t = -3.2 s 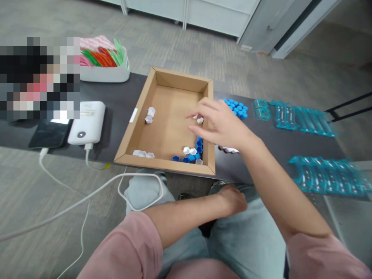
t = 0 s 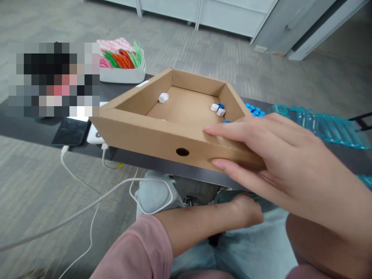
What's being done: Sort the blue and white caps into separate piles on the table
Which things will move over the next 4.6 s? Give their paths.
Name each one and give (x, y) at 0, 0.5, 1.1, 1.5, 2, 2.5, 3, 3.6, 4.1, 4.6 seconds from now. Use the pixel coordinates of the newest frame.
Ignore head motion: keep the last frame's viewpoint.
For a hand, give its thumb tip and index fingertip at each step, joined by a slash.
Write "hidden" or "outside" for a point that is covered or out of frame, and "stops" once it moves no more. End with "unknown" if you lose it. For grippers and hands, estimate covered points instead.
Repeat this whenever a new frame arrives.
shallow cardboard box: (181, 120) (181, 121) (182, 131) stops
white hexagonal cap: (212, 168) (212, 168) (237, 149) (254, 136) (275, 120) (263, 145) hidden hidden (265, 149) (265, 149)
blue hexagonal cap: hidden hidden (209, 115) (209, 115) (209, 115) (209, 115) (209, 115) (195, 124) (258, 119) (258, 120)
right hand: (216, 158)/(196, 141) (214, 169)/(197, 153) (210, 129)/(207, 130) (203, 127)/(202, 128) (264, 126)/(269, 117) (264, 149)/(261, 142) (247, 131)/(237, 123) (197, 127)/(188, 127) (253, 125)/(255, 119) (252, 122)/(246, 122)

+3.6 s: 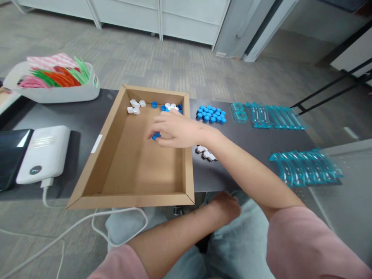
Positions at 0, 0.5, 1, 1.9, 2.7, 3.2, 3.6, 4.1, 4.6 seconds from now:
blue hexagonal cap: (156, 136) (219, 119) (219, 120) (218, 122) (218, 122) (218, 122) (218, 122) hidden hidden
blue hexagonal cap: (179, 121) (179, 121) (179, 121) (179, 121) (177, 114) (176, 107) (222, 102) (201, 122) (202, 120)
left hand: (231, 210)/(231, 214) (230, 216)/(227, 217) (228, 218)/(226, 218) (230, 215)/(228, 216) (234, 213)/(234, 219) (234, 214)/(233, 218) (232, 215)/(230, 219) (229, 219)/(227, 221) (231, 218)/(229, 222)
right hand: (158, 138)/(150, 140) (216, 125)/(217, 119) (213, 123)/(208, 123) (203, 149)/(194, 149) (178, 121)/(177, 123) (171, 113)/(172, 107) (215, 106)/(220, 99) (200, 126)/(196, 121) (191, 112)/(190, 100)

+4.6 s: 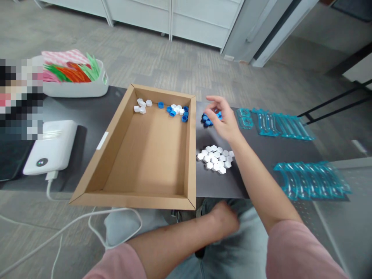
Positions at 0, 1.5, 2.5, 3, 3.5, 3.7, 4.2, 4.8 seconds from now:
blue hexagonal cap: (173, 113) (215, 120) hidden hidden hidden hidden hidden hidden
white hexagonal cap: (177, 110) (177, 110) (177, 110) (156, 135) (233, 142) (224, 147) hidden hidden
white hexagonal cap: hidden (182, 111) (182, 111) (182, 111) (182, 111) (182, 111) (182, 111) (183, 123)
left hand: (231, 225)/(228, 229) (230, 223)/(227, 225) (232, 222)/(230, 227) (234, 219)/(231, 222) (232, 225)/(231, 227) (230, 225)/(229, 227) (231, 226)/(230, 227) (234, 220)/(232, 224)
right hand: (198, 115)/(198, 102) (209, 124)/(214, 119) (188, 121)/(185, 117) (151, 138)/(150, 138) (231, 142)/(236, 144) (226, 145)/(227, 148) (219, 144)/(212, 141) (162, 115)/(165, 112)

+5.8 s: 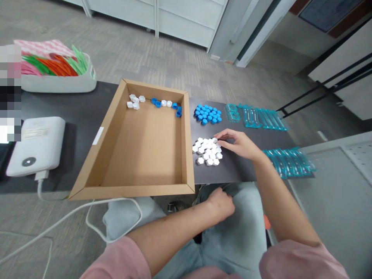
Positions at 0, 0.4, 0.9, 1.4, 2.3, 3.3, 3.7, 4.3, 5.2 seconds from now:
blue hexagonal cap: (178, 115) (178, 115) (167, 113) (185, 150) (215, 129) hidden hidden hidden hidden
blue hexagonal cap: (180, 110) (180, 110) (180, 110) (180, 110) (180, 110) (179, 110) (158, 128) (224, 125) (211, 126)
left hand: (227, 209)/(225, 211) (223, 210)/(223, 213) (228, 205)/(226, 210) (226, 207)/(226, 210) (233, 222)/(225, 210) (226, 210)/(224, 211) stops
right hand: (215, 143)/(217, 140) (199, 126)/(195, 125) (157, 115)/(160, 113) (182, 165)/(186, 148) (214, 131)/(215, 129) (170, 110)/(170, 108) (162, 130)/(158, 132) (219, 129)/(224, 124) (203, 111)/(200, 108)

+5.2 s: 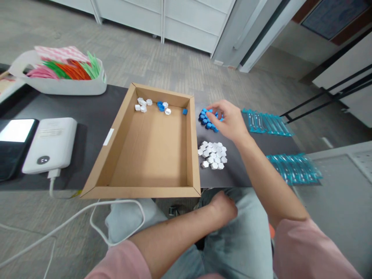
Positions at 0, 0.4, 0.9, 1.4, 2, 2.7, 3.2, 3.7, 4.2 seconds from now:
blue hexagonal cap: (185, 112) (201, 112) (231, 114) (222, 128) hidden hidden hidden hidden hidden
white hexagonal cap: (168, 111) (168, 111) (168, 111) (168, 111) (167, 112) (217, 128) (212, 144) (211, 147) (211, 142)
left hand: (229, 213)/(228, 215) (229, 210)/(227, 210) (231, 208)/(231, 210) (232, 209)/(230, 209) (230, 206)/(229, 207) (232, 211)/(231, 214) stops
right hand: (208, 115)/(204, 112) (167, 115)/(172, 112) (227, 119)/(227, 114) (222, 132)/(230, 119) (166, 112)/(165, 108) (216, 129)/(217, 126) (211, 138)/(207, 139) (209, 149)/(210, 146) (208, 144)/(209, 143)

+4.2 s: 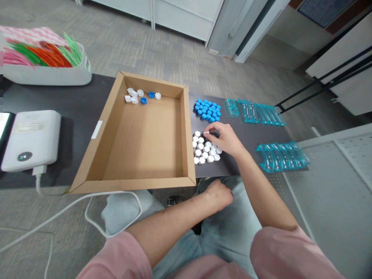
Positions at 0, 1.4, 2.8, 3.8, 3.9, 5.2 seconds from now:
white hexagonal cap: (206, 133) (197, 133) hidden hidden hidden hidden
blue hexagonal cap: (143, 101) (143, 101) (143, 101) (143, 101) (143, 101) (155, 112)
left hand: (225, 198)/(225, 202) (224, 199)/(222, 203) (222, 200)/(220, 203) (221, 204)/(218, 205) (221, 204)/(218, 206) (226, 202)/(222, 207)
right hand: (203, 135)/(204, 134) (183, 114)/(180, 109) (207, 131)/(203, 127) (200, 154)/(193, 144) (205, 144)/(196, 135) (156, 116)/(151, 112)

